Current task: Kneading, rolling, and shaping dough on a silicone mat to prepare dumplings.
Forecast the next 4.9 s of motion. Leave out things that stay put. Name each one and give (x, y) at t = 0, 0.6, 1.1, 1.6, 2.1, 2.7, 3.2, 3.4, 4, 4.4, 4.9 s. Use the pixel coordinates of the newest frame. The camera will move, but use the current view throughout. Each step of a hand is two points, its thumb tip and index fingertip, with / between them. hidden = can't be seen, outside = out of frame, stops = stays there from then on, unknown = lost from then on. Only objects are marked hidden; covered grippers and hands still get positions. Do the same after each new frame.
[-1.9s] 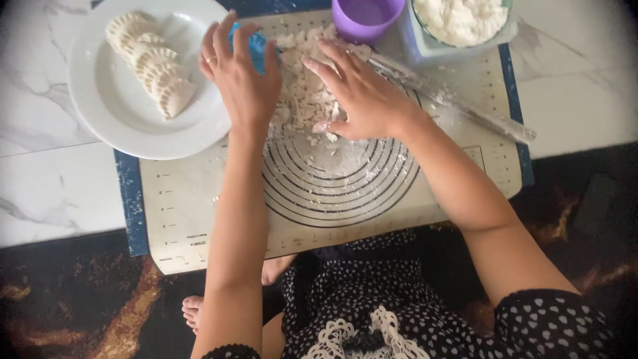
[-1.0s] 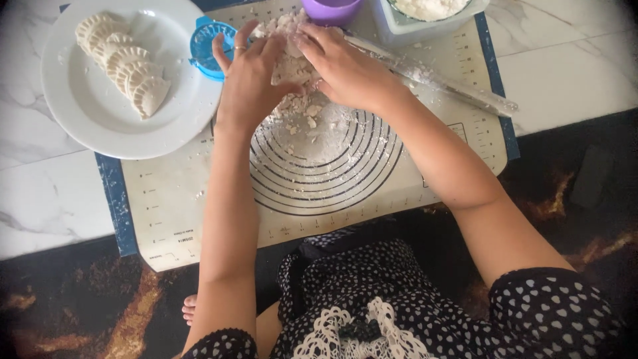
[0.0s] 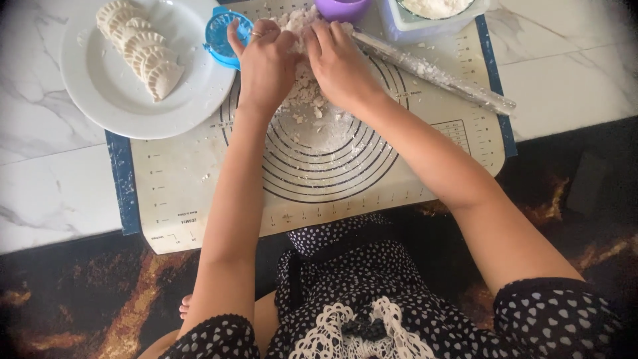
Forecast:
crumbly white dough: (302, 58) (295, 61) (290, 54) (278, 68) (284, 72) (287, 62) (311, 64) (313, 63) (311, 61) (313, 62) (317, 60)
clear plastic knife: (384, 100) (384, 100) (384, 100) (384, 100) (384, 100) (384, 100) (384, 100) (384, 100) (384, 100) (382, 101) (407, 60)
left hand: (294, 53)/(294, 43) (285, 68)/(290, 37) (273, 52)/(269, 26) (234, 51)/(226, 14) (218, 26)/(205, 0) (233, 27)/(226, 2) (291, 36)/(289, 29) (293, 42)/(293, 39) (289, 40)/(283, 28) (280, 43)/(289, 25) (330, 86)/(308, 28)
right hand: (321, 56)/(308, 29) (317, 49)/(303, 25) (321, 74)/(310, 51) (265, 32)/(271, 4) (268, 75)/(277, 25) (281, 83)/(277, 46) outside outside/(346, 3) outside/(314, 5) (340, 74)/(355, 59) (431, 62)/(437, 61)

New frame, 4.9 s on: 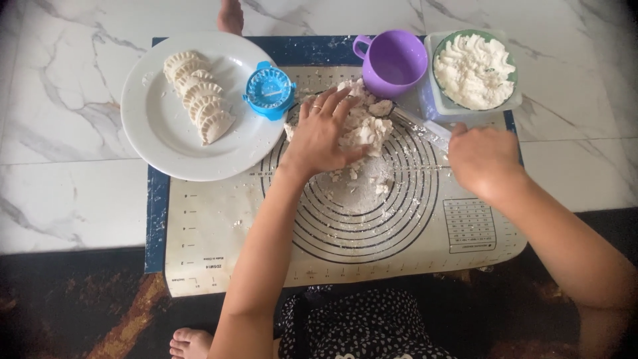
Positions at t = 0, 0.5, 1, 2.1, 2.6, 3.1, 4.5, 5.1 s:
crumbly white dough: (363, 127) (362, 127) (349, 123) (351, 119) (347, 118) (338, 116) (349, 125) (344, 110)
clear plastic knife: (452, 143) (455, 179) stops
purple plastic mug: (394, 63) (395, 64) (396, 49) stops
left hand: (372, 151)/(359, 98) (361, 147)/(347, 94) (356, 115)/(341, 78) (351, 99)/(328, 91) (343, 94)/(328, 90) (311, 80)/(318, 75) (268, 77)/(292, 72) (284, 81)/(303, 80)
right hand: (466, 142)/(470, 140) (400, 99)/(403, 86) (359, 129)/(353, 85) (339, 137)/(351, 118) (341, 123)/(354, 118) (338, 126)/(352, 114) (299, 152)/(301, 129) (329, 82)/(348, 73)

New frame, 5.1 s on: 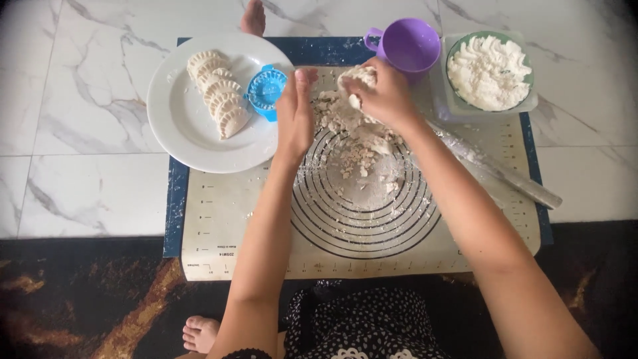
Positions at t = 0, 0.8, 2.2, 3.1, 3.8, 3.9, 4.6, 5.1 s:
crumbly white dough: (357, 105) (369, 116) (359, 108) (361, 104) (372, 109) (365, 107) (347, 110) (347, 101)
left hand: (298, 75)/(317, 75) (364, 94)/(356, 78) (362, 93)/(340, 90) (354, 89)/(344, 81) (344, 97)/(352, 78) (344, 104)/(354, 81) (330, 89)/(320, 71) (323, 107)/(317, 98)
right hand: (342, 78)/(362, 69) (377, 158)/(386, 82) (349, 139)/(372, 104) (368, 129)/(381, 114) (377, 125)/(380, 75) (364, 128)/(361, 82) (342, 125)/(349, 101) (338, 105)/(348, 99)

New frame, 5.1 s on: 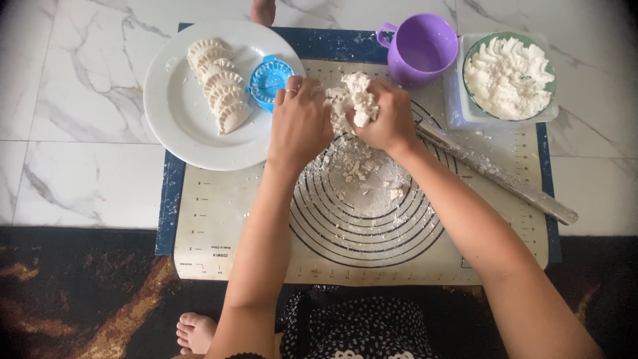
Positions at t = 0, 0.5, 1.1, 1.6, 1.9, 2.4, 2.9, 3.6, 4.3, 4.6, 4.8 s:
crumbly white dough: (353, 102) (355, 106) (345, 117) (344, 115) (350, 119) (351, 118) (351, 118) (356, 118) (358, 112) (344, 115) (340, 116)
left hand: (328, 108)/(322, 98) (314, 140)/(305, 126) (322, 112)/(316, 113) (313, 86)/(309, 73) (337, 83)/(319, 67) (348, 89)/(338, 88) (343, 84)/(340, 87) (341, 83)/(336, 104) (331, 83)/(336, 86) (310, 82)/(335, 77) (313, 88)/(336, 75)
right hand: (344, 106)/(354, 99) (345, 105)/(357, 106) (367, 152)/(366, 114) (346, 122)/(337, 71) (331, 87)/(319, 76) (344, 85)/(342, 91) (355, 76)/(351, 82) (352, 79)/(354, 103) (385, 99)/(382, 91) (360, 95)/(374, 75) (338, 86)/(346, 85)

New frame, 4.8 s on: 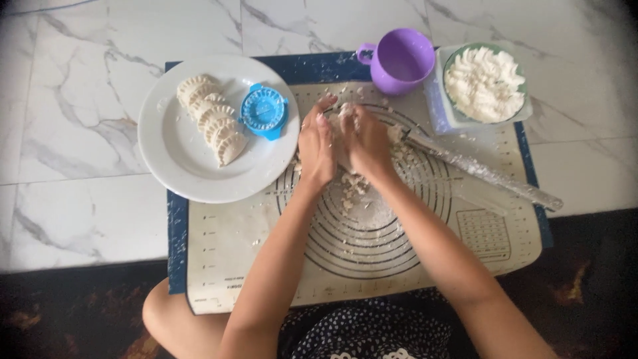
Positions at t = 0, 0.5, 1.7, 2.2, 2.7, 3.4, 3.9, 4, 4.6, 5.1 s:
crumbly white dough: (344, 140) (348, 150) (338, 163) (362, 179) (358, 167) (359, 152) (341, 151) (339, 154) (347, 159) (345, 164)
left hand: (318, 119)/(336, 102) (300, 126)/(332, 89) (255, 139)/(259, 101) (288, 134)/(290, 100) (283, 132)/(290, 103) (291, 127)/(294, 102) (287, 124)/(293, 99) (260, 126)/(273, 97) (228, 129)/(240, 101) (244, 124)/(256, 100)
right hand: (339, 113)/(344, 108) (352, 164)/(350, 134) (315, 171)/(321, 168) (354, 203)/(350, 170) (343, 171)/(349, 163) (351, 151)/(357, 149) (364, 166)/(338, 130) (366, 167)/(339, 133) (310, 168)/(309, 146) (320, 189)/(314, 174)

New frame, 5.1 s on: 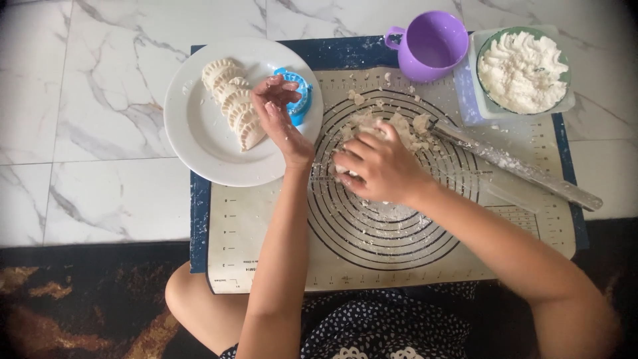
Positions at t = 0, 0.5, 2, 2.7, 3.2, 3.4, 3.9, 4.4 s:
crumbly white dough: (367, 150) (373, 163) (381, 162) stops
left hand: (267, 102)/(279, 78) (272, 97)/(282, 77) (281, 93)/(291, 73) (283, 91)/(295, 73) stops
right hand: (340, 174)/(334, 158) (367, 137)/(352, 121) (420, 120)/(426, 94) (394, 133)/(387, 119) (391, 135)/(391, 141) (391, 138)/(391, 145) (405, 105)/(416, 85) (381, 96)/(377, 68)

